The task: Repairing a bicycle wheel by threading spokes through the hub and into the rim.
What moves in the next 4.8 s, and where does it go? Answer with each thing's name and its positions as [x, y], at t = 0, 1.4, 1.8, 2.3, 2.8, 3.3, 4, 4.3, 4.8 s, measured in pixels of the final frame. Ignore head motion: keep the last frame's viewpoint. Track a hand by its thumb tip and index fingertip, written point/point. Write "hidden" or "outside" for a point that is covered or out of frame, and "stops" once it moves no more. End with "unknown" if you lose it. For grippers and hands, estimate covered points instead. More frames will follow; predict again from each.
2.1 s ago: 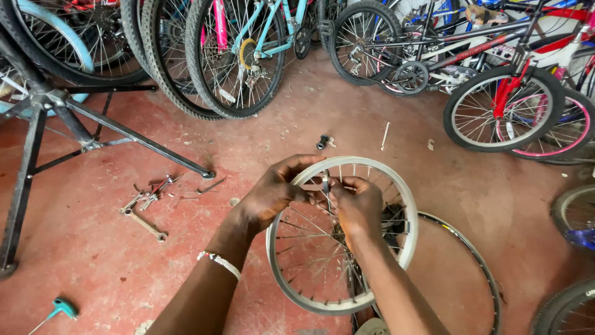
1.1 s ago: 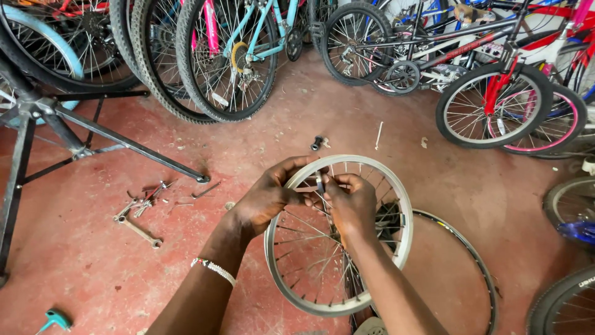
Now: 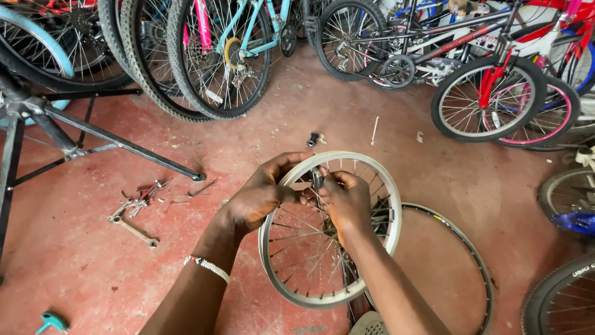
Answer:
round black and silver spoke wrench: [317, 179] [316, 176] [319, 175] [316, 178] [312, 176] [308, 175] [314, 185] [319, 184] [331, 171]
right hand: [327, 170]/[323, 178] [326, 168]/[323, 178] [332, 165]/[328, 178] [334, 168]/[326, 180] [318, 172]/[318, 170] [312, 173]/[320, 173] [323, 190]/[326, 186] [325, 187]/[333, 167] [334, 173]/[339, 159]

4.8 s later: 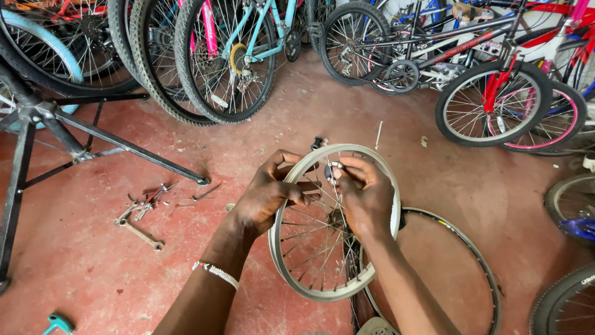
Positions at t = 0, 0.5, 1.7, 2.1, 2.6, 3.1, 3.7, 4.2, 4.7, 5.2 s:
small silver spoked bicycle wheel: [335, 222] [333, 224] [349, 232] [346, 232] [348, 225] [337, 223] [333, 221] [332, 227] [342, 230] [337, 224]
round black and silver spoke wrench: [334, 173] [331, 177] [340, 173] [337, 173] [344, 169] [347, 170] [343, 166] [342, 168] [350, 167] [343, 163]
left hand: [304, 200]/[303, 164] [308, 201]/[306, 164] [317, 188]/[314, 169] [307, 188]/[298, 205] [307, 182]/[291, 197] [301, 183]/[291, 207] [298, 182]/[288, 206] [304, 186]/[292, 211] [312, 187]/[300, 213] [301, 182]/[293, 208]
right hand: [336, 175]/[341, 161] [335, 178]/[338, 166] [351, 168]/[344, 167] [346, 165]/[344, 166] [325, 173]/[350, 160] [329, 180]/[356, 161] [328, 171]/[352, 162] [339, 178]/[354, 166] [356, 173]/[353, 163] [355, 164]/[345, 170]

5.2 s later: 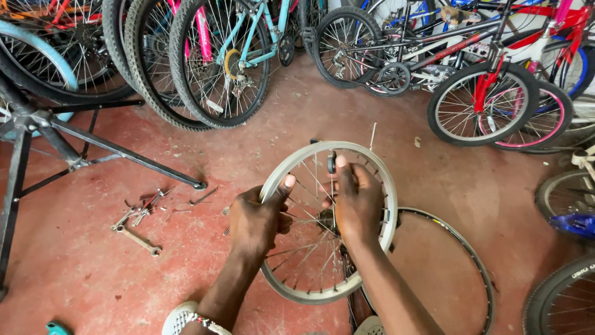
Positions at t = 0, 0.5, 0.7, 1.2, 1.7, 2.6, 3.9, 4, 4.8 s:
round black and silver spoke wrench: [332, 163] [340, 167] [340, 166] [341, 166] stops
right hand: [343, 163]/[334, 169] [358, 164]/[359, 163] [339, 161]/[351, 167] [345, 164]/[349, 167] [350, 164]/[350, 165] [354, 169]/[359, 165] [359, 160]/[345, 169] [352, 161]/[341, 169] [355, 166]/[362, 163]

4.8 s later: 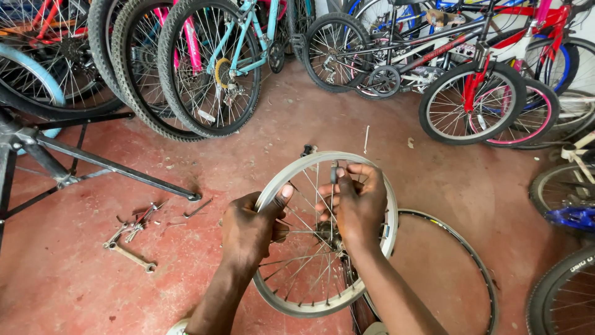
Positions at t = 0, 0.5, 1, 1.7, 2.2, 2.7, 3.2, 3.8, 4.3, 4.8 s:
small silver spoked bicycle wheel: [324, 234] [324, 231] [325, 231] [328, 235] [323, 228] [321, 223] [318, 221] [328, 230] [330, 228] [314, 226]
round black and silver spoke wrench: [335, 173] [331, 169] [332, 167] [336, 174] [330, 175] [346, 166] [333, 164] [342, 167] [343, 164] [332, 165]
left hand: [287, 196]/[282, 217] [287, 191]/[282, 215] [287, 191]/[282, 216] [292, 194]/[285, 218] [286, 189]/[280, 214] [287, 188]/[280, 211] [283, 188]/[278, 211] [296, 194]/[288, 218] [291, 192]/[287, 216] [284, 193]/[261, 185]
right hand: [345, 170]/[351, 168] [340, 167]/[330, 172] [333, 170]/[349, 167] [350, 164]/[347, 169] [333, 171]/[325, 183] [350, 166]/[351, 167] [333, 178]/[334, 170] [335, 175]/[343, 167] [348, 171]/[368, 159] [335, 173]/[347, 163]

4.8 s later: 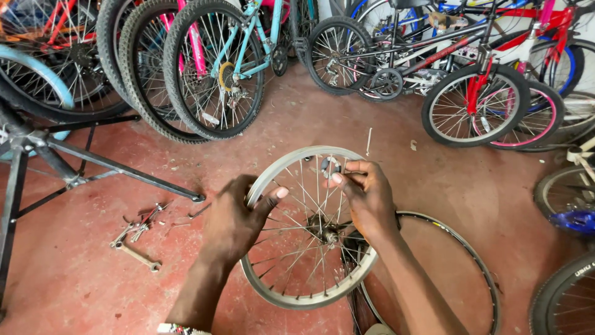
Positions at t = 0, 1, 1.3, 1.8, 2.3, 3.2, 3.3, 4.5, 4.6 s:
small silver spoked bicycle wheel: [312, 227] [333, 238] [331, 241] [327, 242] [329, 241] [322, 237] [323, 236] [329, 244] [328, 245]
round black and silver spoke wrench: [331, 167] [306, 184] [307, 184] [306, 186] stops
left hand: [283, 194]/[260, 187] [293, 207]/[295, 186] [291, 208]/[295, 174] [292, 211]/[297, 175] [292, 214]/[301, 189] [291, 217]/[295, 191] [295, 216]/[298, 193] [283, 220]/[294, 189] [284, 221]/[295, 192]
right hand: [334, 175]/[346, 165] [307, 196]/[324, 177] [307, 196]/[323, 177] [303, 198]/[321, 179] [320, 188]/[326, 182] [304, 200]/[325, 179] [303, 198]/[323, 182] [315, 198]/[323, 175] [305, 202]/[322, 180]

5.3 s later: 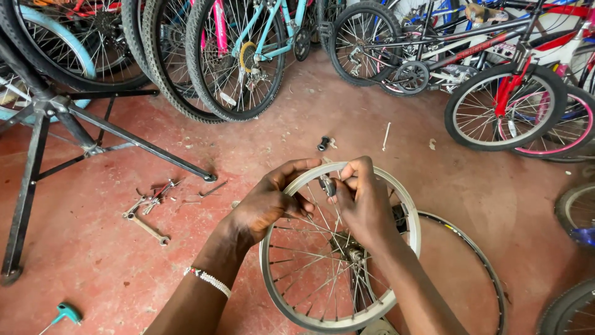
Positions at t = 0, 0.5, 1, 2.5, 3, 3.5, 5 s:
small silver spoked bicycle wheel: [339, 246] [337, 238] [342, 245] [345, 236] [343, 236] [347, 236] [337, 228]
round black and silver spoke wrench: [327, 185] [321, 179] [329, 185] [329, 179] [326, 178] [326, 179] [360, 166]
right hand: [338, 184]/[346, 177] [326, 188]/[341, 178] [341, 183]/[349, 177] [334, 177]/[344, 174] [323, 190]/[338, 167] [335, 181]/[336, 172] [355, 171]/[366, 167]

